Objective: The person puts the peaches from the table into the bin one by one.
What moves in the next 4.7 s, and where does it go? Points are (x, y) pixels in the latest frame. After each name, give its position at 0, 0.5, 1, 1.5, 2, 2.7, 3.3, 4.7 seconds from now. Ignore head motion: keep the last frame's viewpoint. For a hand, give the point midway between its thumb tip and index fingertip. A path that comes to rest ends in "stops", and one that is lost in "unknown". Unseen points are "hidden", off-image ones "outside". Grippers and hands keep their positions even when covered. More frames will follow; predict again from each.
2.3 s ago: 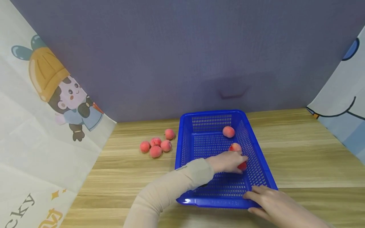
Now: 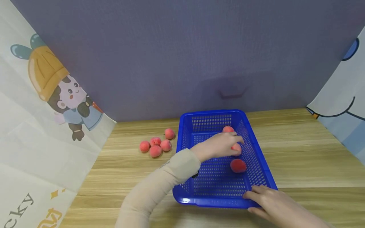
left hand: (244, 150) (227, 143) (208, 133) (188, 130) (170, 132) (151, 136) (144, 142) (147, 146)

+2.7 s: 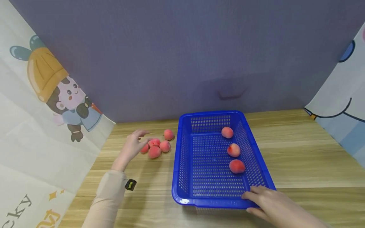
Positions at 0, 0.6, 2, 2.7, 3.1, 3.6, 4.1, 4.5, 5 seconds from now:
red-pink peach: (144, 148) (144, 148) (144, 146) (143, 146) (139, 144) (139, 139) (149, 133) (162, 133) (176, 133)
left hand: (150, 136) (143, 143) (146, 147) (146, 146) (142, 144) (142, 139) (154, 133) (167, 133) (180, 133)

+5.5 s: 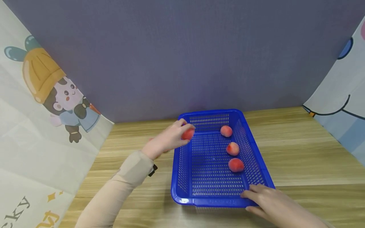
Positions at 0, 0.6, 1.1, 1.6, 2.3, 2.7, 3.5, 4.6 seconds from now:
red-pink peach: (188, 134) (209, 138) (224, 147) (236, 159) (241, 172) (241, 179) (241, 185) (239, 184)
left hand: (193, 135) (215, 140) (231, 149) (242, 162) (246, 176) (247, 184) (249, 191) (247, 191)

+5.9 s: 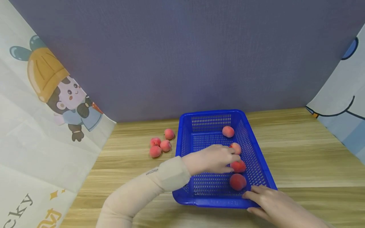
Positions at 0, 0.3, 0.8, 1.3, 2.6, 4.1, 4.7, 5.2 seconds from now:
left hand: (238, 168) (233, 161) (211, 146) (186, 136) (160, 145) (160, 148) (160, 149) (161, 146)

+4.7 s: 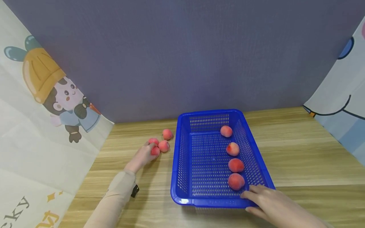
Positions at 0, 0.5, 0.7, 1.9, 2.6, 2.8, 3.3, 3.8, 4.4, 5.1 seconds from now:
red-pink peach: (155, 151) (156, 146) (159, 144) (180, 126) (198, 122) (203, 123) (208, 127) (210, 129) (209, 131) (209, 133)
left hand: (158, 150) (160, 147) (162, 145) (184, 126) (202, 122) (207, 122) (212, 125) (213, 127) (213, 128) (213, 131)

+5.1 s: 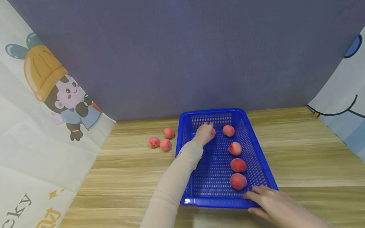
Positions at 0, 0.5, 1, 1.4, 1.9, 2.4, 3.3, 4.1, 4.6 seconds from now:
left hand: (215, 130) (215, 130) (215, 131) (215, 131) (218, 126) (219, 122) (202, 118) (178, 125) (173, 134)

